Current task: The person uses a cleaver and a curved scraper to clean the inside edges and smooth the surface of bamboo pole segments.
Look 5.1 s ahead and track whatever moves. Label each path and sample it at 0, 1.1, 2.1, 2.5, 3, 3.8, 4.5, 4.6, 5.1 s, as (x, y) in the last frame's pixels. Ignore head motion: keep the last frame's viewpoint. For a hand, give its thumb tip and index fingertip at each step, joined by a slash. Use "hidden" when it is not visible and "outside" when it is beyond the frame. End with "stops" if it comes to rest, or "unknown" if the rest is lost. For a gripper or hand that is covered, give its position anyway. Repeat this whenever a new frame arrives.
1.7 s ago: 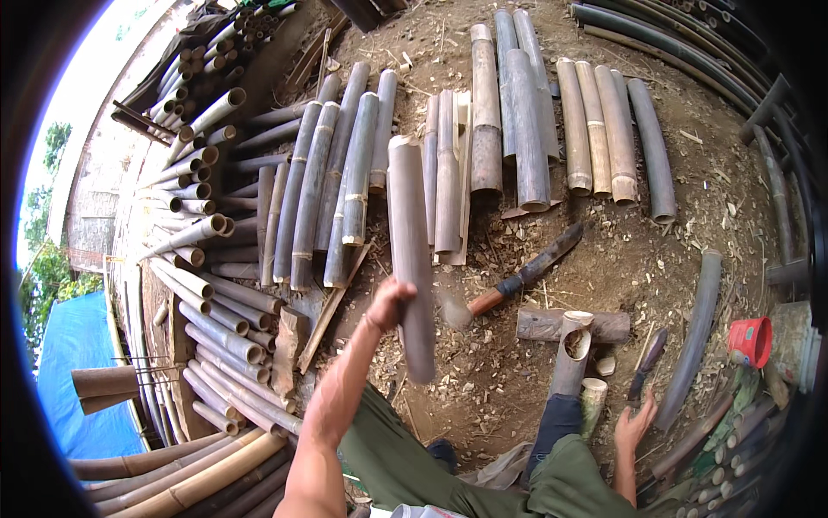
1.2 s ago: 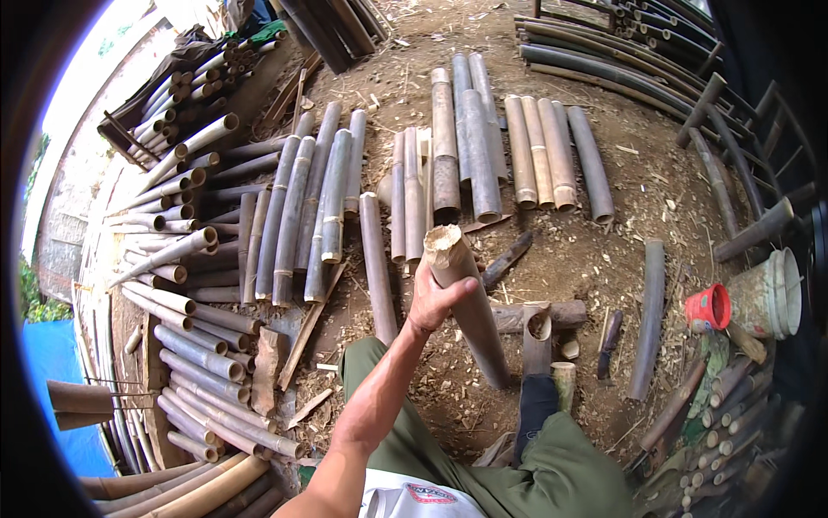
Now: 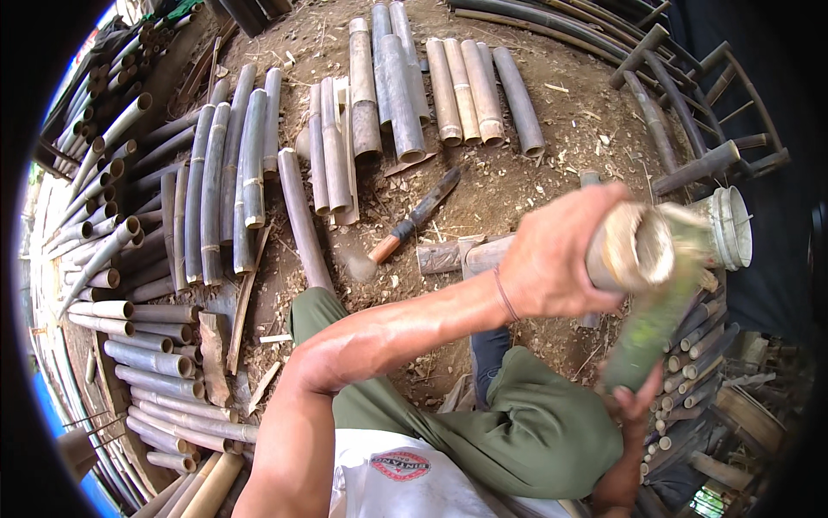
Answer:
brown bamboo segment with trimmed end: (605, 253) (604, 256) (459, 119) (284, 232) (295, 230) stops
green bamboo mallet: (653, 324) (723, 292) (509, 308) stops
curved scraper knife with dark handle: (551, 276) (551, 276) (551, 276) (551, 276) (575, 242) (499, 278) (475, 307) (475, 311) (499, 255)
left hand: (616, 282)/(623, 183) (585, 305)/(610, 218) (485, 223)/(474, 199) (301, 242)/(264, 241) (427, 291)/(423, 290) (500, 282)/(514, 282) (476, 294)/(466, 316) (475, 292)/(463, 316) (501, 260)/(511, 270)
right hand: (619, 393)/(646, 336) (675, 398)/(678, 327) (448, 224)/(450, 178) (542, 272)/(535, 267) (591, 271)/(594, 252) (526, 288)/(519, 278) (471, 324)/(475, 304) (468, 324)/(473, 303) (519, 269)/(513, 259)

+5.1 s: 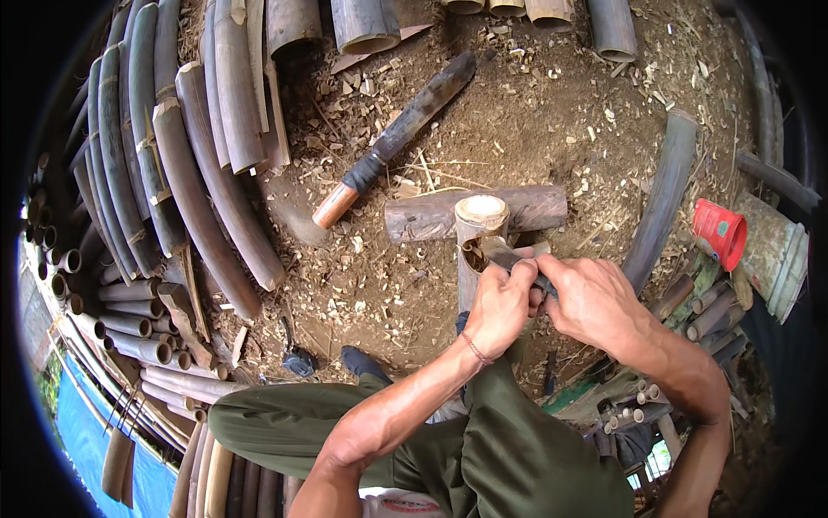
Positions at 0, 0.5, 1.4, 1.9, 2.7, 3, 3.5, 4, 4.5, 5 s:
curved scraper knife with dark handle: (528, 269) (557, 233) (509, 315) (472, 316) (554, 205) (514, 284) (414, 293) (451, 314) (482, 332) (484, 315)
left hand: (528, 260)/(540, 269) (473, 247)/(503, 232) (501, 289)/(521, 292) (474, 277)/(453, 300) (461, 243)/(510, 233) (528, 372)/(508, 311) (385, 321)/(379, 290) (495, 260)/(483, 264) (433, 375)/(440, 337) (468, 370)/(458, 336)
right hand: (553, 292)/(549, 269) (511, 270)/(517, 263) (528, 335)/(525, 307) (463, 330)/(473, 285) (515, 264)/(519, 250) (514, 305)/(522, 307) (436, 265)/(411, 284) (507, 252)/(487, 247) (476, 325)/(464, 322) (481, 302)/(476, 315)

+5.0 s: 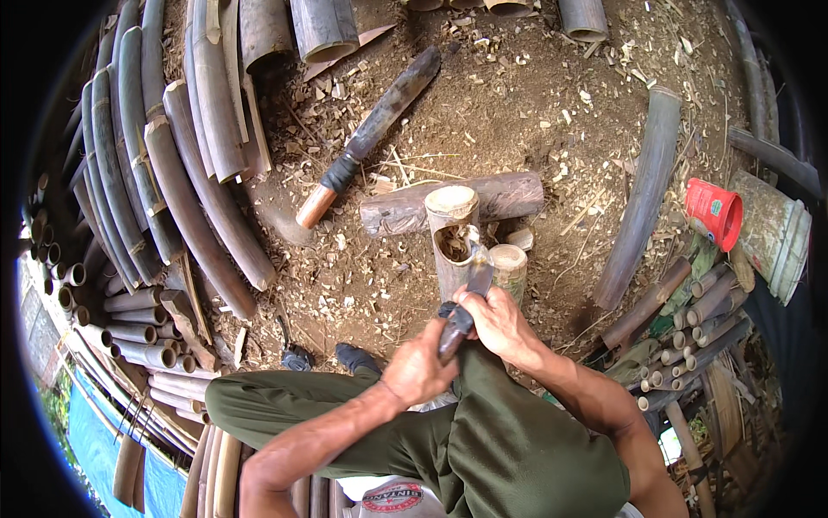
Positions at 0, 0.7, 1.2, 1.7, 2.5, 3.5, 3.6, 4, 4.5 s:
curved scraper knife with dark handle: (466, 304) (437, 249) (450, 295) (565, 257) (564, 230) (505, 311) (508, 302) (495, 334) (486, 310)
left hand: (452, 359)/(442, 326) (391, 247)/(386, 244) (417, 335)/(402, 321) (436, 255)/(404, 226) (484, 261)/(456, 224) (493, 256)/(462, 228) (491, 250)/(456, 228) (463, 276)/(454, 227) (465, 256)/(462, 231)
right hand: (461, 291)/(459, 304) (457, 241)/(431, 235) (468, 376)/(467, 354) (550, 257)/(569, 228) (577, 198)/(576, 203) (493, 340)/(489, 334) (497, 330)/(493, 326) (491, 366)/(482, 357) (487, 345)/(477, 338)

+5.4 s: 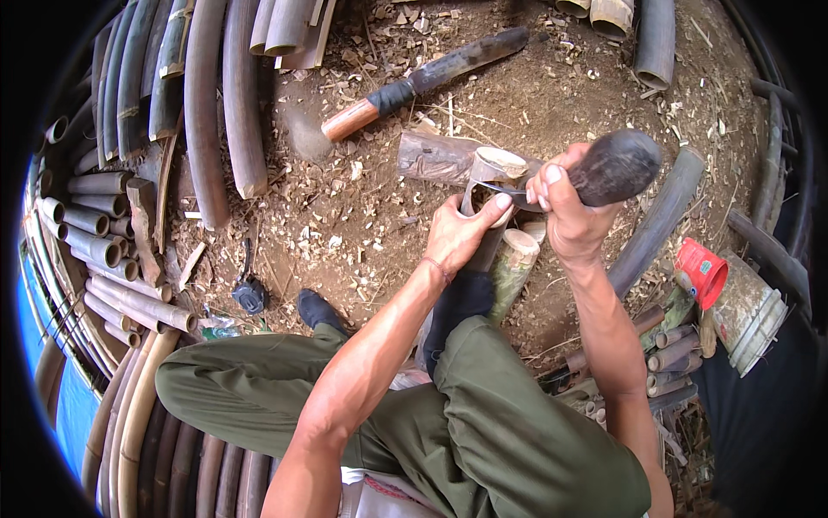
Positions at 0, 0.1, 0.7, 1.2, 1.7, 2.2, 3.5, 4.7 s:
green bamboo mallet: (514, 272) (514, 272) (514, 272) (514, 272) (514, 272) (514, 272) (439, 203) (719, 320)
curved scraper knife with dark handle: (569, 184) (563, 179) (620, 213) (638, 226) stops
blue-handled chisel: (504, 370) (504, 370) (504, 370) (504, 370) (500, 353) (616, 342) hidden (448, 259)
left hand: (507, 199)/(481, 208) (499, 201)/(478, 209) (330, 191)/(323, 179) (454, 222)/(425, 194) (460, 269)/(443, 245) (603, 360)/(627, 358) (486, 191)/(475, 158) (455, 258)/(454, 249)
right hand: (547, 168)/(562, 160) (535, 166)/(548, 157) (607, 211)/(640, 203) (511, 351)/(523, 343) (495, 378)/(507, 372) (598, 380)/(603, 340) (641, 323)/(621, 412) (641, 405)/(761, 330)

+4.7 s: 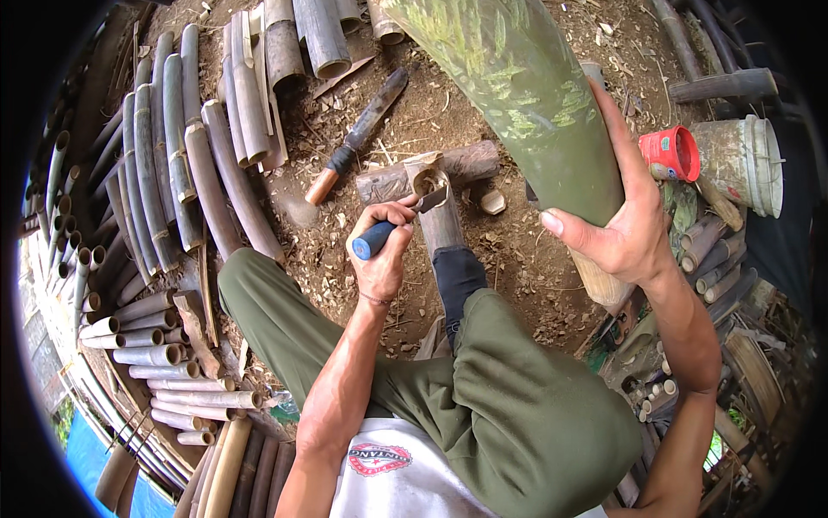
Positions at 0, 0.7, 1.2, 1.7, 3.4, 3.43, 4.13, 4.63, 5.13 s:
green bamboo mallet: (537, 110) (479, 110) (393, 192) (425, 172) (551, 141) (545, 138) (472, 173) (597, 150) (629, 188)
blue-handled chisel: (395, 224) (395, 215) hidden hidden (457, 155) (451, 160) (449, 164) (447, 167) (465, 155)
left hand: (408, 228)/(402, 221) (408, 212)/(403, 207) (419, 200)/(416, 192) (426, 158)/(452, 156) (455, 176)/(465, 146) (449, 178)/(463, 149) (381, 183)/(390, 167) (462, 189)/(467, 159) (469, 175)/(469, 148)
right hand: (555, 215)/(590, 82) (530, 216)/(548, 68) (470, 182)/(373, 165) (519, 243)/(496, 138) (542, 237)/(591, 155) (537, 239)/(584, 157) (483, 215)/(485, 119) (580, 212)/(651, 118) (597, 226)/(659, 137)

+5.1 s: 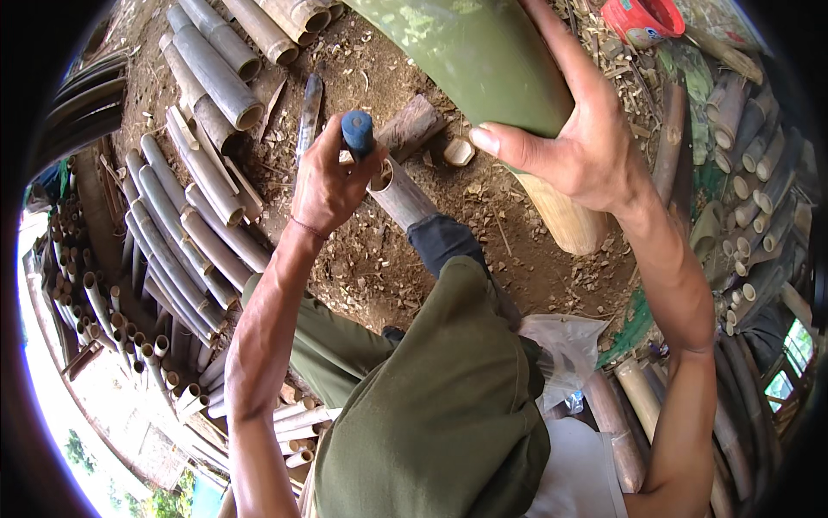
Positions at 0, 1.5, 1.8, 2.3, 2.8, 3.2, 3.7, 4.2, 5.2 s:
brown bamboo segment with trimmed end: (216, 249) (216, 249) (236, 264) (219, 294) (213, 262) (154, 315) (134, 239) (128, 165) (180, 337)
green bamboo mallet: (498, 71) (522, 215) (522, 215) (522, 215) (522, 215) (522, 215) (522, 215) (522, 215) (755, 389)
blue-handled chisel: (358, 137) (305, 283) stops
left hand: (379, 151)/(366, 126) (303, 236)/(287, 242) (269, 280)/(258, 284) (205, 287)/(205, 270) (197, 253)/(170, 206) (196, 310)/(100, 275) unknown
right hand: (479, 152)/outside (521, 251)/(533, 202) (467, 228)/(475, 185) (489, 232)/(499, 190) (520, 248)/(535, 209) (549, 282)/(569, 252) (555, 293)/(575, 264) (567, 266)/(587, 229) (675, 413)/(751, 286)

